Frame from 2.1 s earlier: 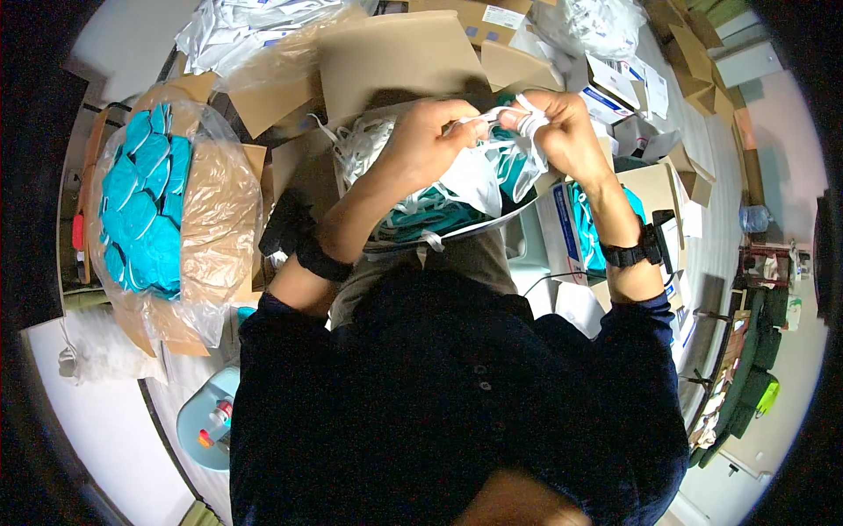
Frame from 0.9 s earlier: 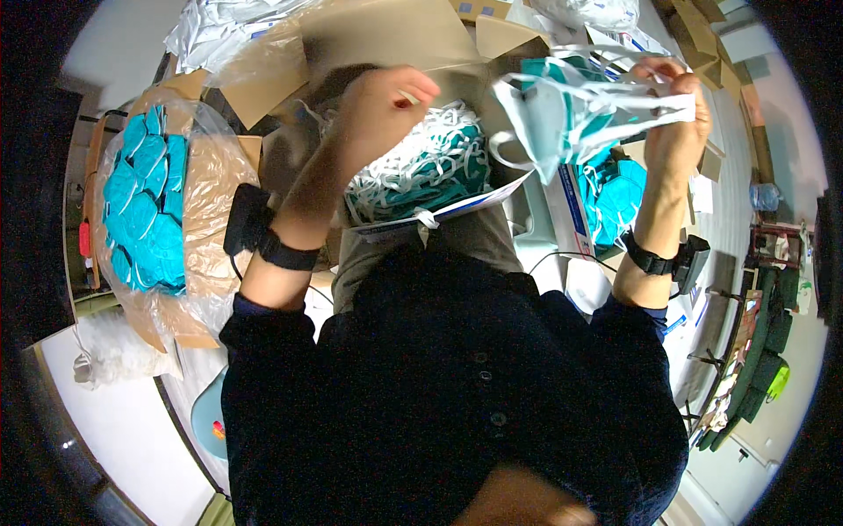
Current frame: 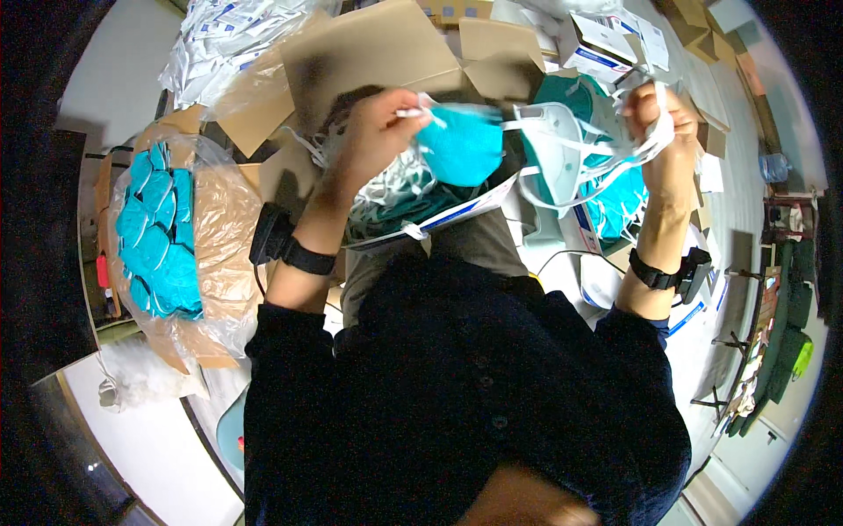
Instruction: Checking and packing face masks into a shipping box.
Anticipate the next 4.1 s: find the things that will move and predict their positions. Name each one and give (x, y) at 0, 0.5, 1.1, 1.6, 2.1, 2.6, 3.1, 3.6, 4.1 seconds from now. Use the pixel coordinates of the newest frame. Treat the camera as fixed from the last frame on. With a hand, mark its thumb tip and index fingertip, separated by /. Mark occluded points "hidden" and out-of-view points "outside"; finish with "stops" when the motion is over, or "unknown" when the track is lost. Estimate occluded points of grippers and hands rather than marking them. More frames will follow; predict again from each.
bunch of teal face masks: (569, 138) (519, 164) (517, 155) (518, 150) (497, 150) (493, 160) (486, 163) (469, 164) (479, 145)
teal face mask with white straps: (461, 145) (474, 82) (471, 70) (480, 69) (440, 152) (442, 175) (444, 177) hidden hidden
left hand: (422, 122)/(424, 112) (398, 104)/(391, 93) (436, 110)/(441, 110) (280, 113)/(305, 116) (389, 76)/(411, 99) (411, 85)/(432, 136) (427, 118)/(444, 147) (426, 135)/(428, 167) (425, 131)/(414, 175)
right hand: (636, 97)/(624, 105) (519, 100)/(530, 113) (529, 63)/(512, 57) (541, 73)/(524, 69) (461, 109)/(453, 71) (447, 120)/(420, 108) (476, 116)/(434, 102) (478, 145)/(428, 126) (492, 87)/(483, 85)

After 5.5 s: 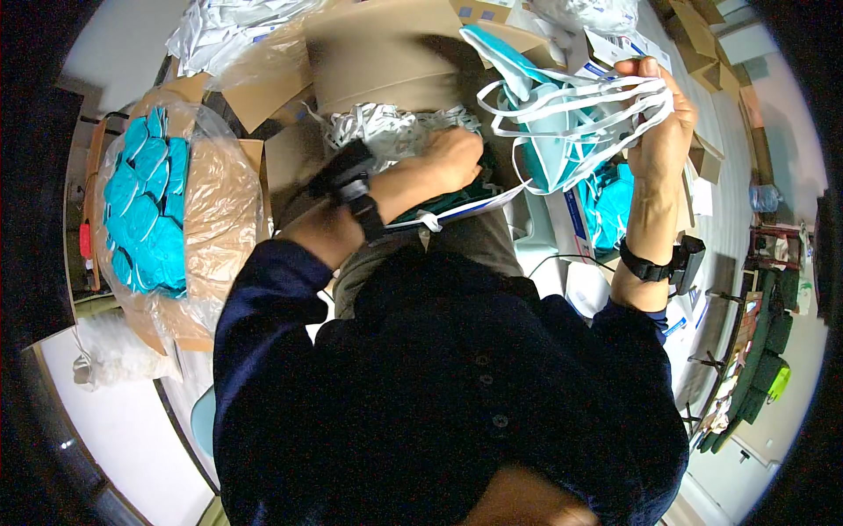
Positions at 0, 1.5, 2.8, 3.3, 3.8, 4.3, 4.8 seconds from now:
bunch of teal face masks: (553, 121) (531, 138) (523, 141) (522, 154) (507, 161) (486, 125) (549, 118)
teal face mask with white straps: hidden (495, 18) (483, 102) hidden hidden hidden hidden
left hand: (466, 164)/(460, 159) (423, 63)/(414, 48) (448, 31)/(463, 64) (473, 94)/(474, 116) (471, 92)/(467, 125) (494, 113)/(485, 152) (444, 157)/(428, 189)
right hand: (651, 65)/(623, 64) (568, 51)/(564, 72) (514, 100)/(504, 45) (480, 110)/(462, 100) (465, 135)/(436, 107) (531, 71)/(524, 74) (618, 48)/(617, 45)

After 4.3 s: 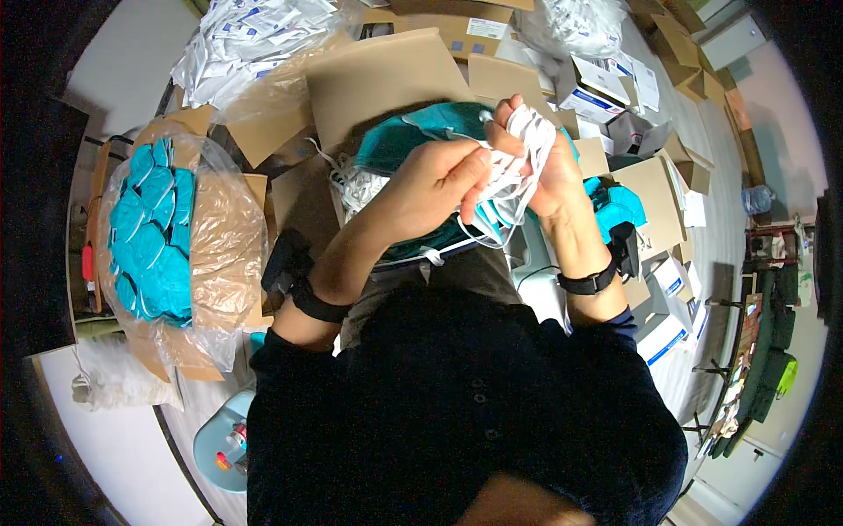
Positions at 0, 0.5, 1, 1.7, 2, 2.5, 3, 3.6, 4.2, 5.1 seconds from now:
bunch of teal face masks: (481, 164) (539, 153) (508, 155) (588, 117) (597, 118) (556, 131) (538, 188) (548, 182) (548, 167) (542, 142)
teal face mask with white straps: hidden hidden hidden hidden hidden (472, 127) (483, 123) (512, 102) (492, 140) hidden
left hand: (488, 154)/(481, 189) (444, 196)/(430, 225) (460, 174)/(459, 154) (476, 160)/(474, 156) (436, 201)/(431, 195) (420, 112)/(415, 107) (443, 138)/(430, 134) (441, 179)/(436, 186) (458, 112)/(464, 148) (521, 165)/(508, 197)
right hand: (520, 111)/(514, 115) (600, 77)/(599, 75) (544, 65)/(538, 87) (677, 81)/(671, 78) (670, 84)/(657, 76) (566, 130)/(559, 109) (524, 119)/(538, 142) (555, 96)/(561, 119) (523, 151)/(516, 80) (557, 110)/(551, 110)

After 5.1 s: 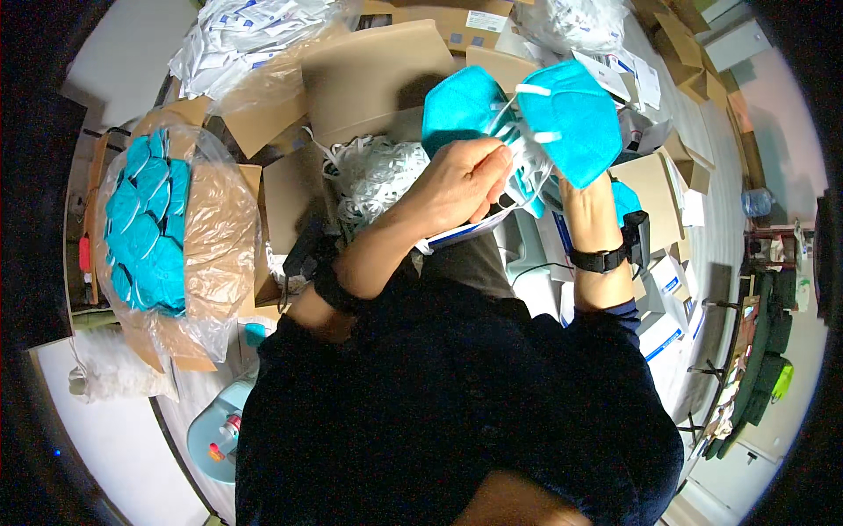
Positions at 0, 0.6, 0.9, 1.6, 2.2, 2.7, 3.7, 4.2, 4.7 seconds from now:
bunch of teal face masks: (533, 131) (510, 134) (501, 131) (510, 149) (558, 142) (614, 168) (555, 205) (549, 207) (547, 203)
left hand: (512, 155)/(498, 187) (456, 166)/(457, 197) (440, 135)/(460, 157) (419, 129)/(440, 115) (414, 167)/(415, 158) (439, 166)/(442, 163) (420, 121)/(424, 109) (441, 126)/(445, 108) (441, 129)/(448, 133)
right hand: (549, 98)/(544, 99) (529, 95)/(517, 92) (517, 113)/(502, 105) (578, 88)/(550, 95) (664, 123)/(654, 106) (708, 155)/(683, 157) (540, 127)/(562, 152) (542, 123)/(564, 149) (544, 111)/(562, 143)

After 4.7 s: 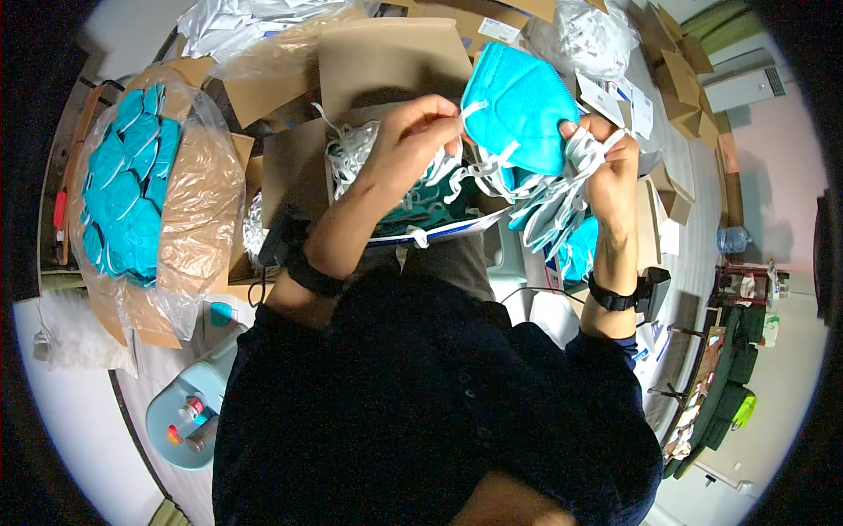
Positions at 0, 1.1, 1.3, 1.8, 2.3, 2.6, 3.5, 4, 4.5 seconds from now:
bunch of teal face masks: (553, 210) (564, 146) (558, 168) (545, 166) (531, 153) (555, 141) (559, 158) (552, 157) (523, 198)
teal face mask with white straps: (519, 110) (485, 148) (493, 159) hidden hidden hidden hidden hidden hidden
teal face mask with white straps: hidden hidden hidden hidden hidden hidden hidden (425, 184) (458, 160)
left hand: (464, 125)/(468, 130) (469, 100)/(467, 130) (491, 118)/(480, 145) (502, 130)/(492, 158) (523, 154)/(506, 183) (463, 172)/(448, 192) (463, 175)/(473, 155) (406, 178)/(408, 171) (456, 112)/(462, 97)
right hand: (563, 125)/(574, 157) (596, 126)/(587, 130) (526, 155)/(514, 113) (520, 142)/(503, 131) (577, 96)/(568, 91) (625, 102)/(610, 96) (632, 122)/(624, 107) (592, 125)/(588, 122) (500, 162)/(501, 153)

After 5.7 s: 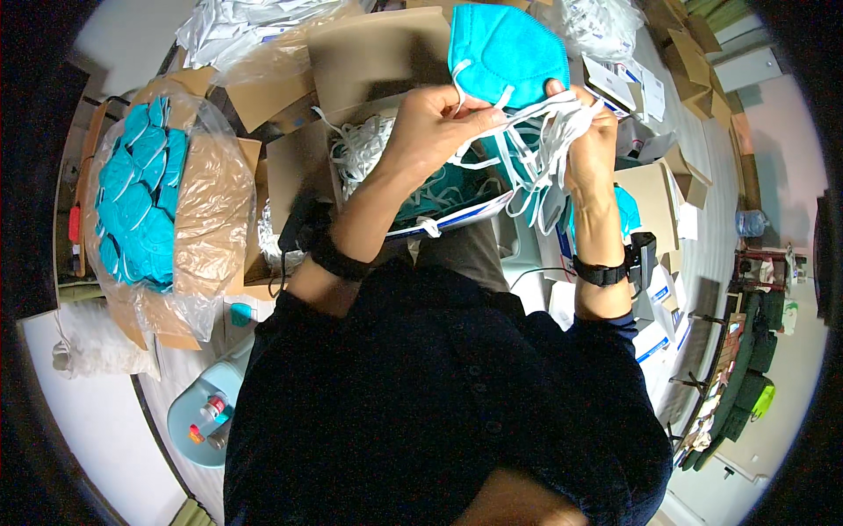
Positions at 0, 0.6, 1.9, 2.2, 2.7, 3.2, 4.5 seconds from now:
bunch of teal face masks: (540, 160) (539, 161) (529, 145) (541, 139) (525, 147) (536, 124) (527, 142)
teal face mask with white straps: (507, 55) (527, 71) hidden hidden hidden hidden hidden
left hand: (495, 115)/(494, 113) (482, 115)/(482, 122) (479, 102)/(461, 140) (486, 146)/(469, 172) (511, 144)/(493, 173) (456, 160)/(441, 168) (381, 130)/(373, 116)
right hand: (557, 87)/(551, 100) (569, 90)/(563, 100) (510, 151)/(494, 84) (497, 171)/(466, 141) (547, 99)/(534, 100) (603, 88)/(586, 91) (563, 100)/(559, 102)

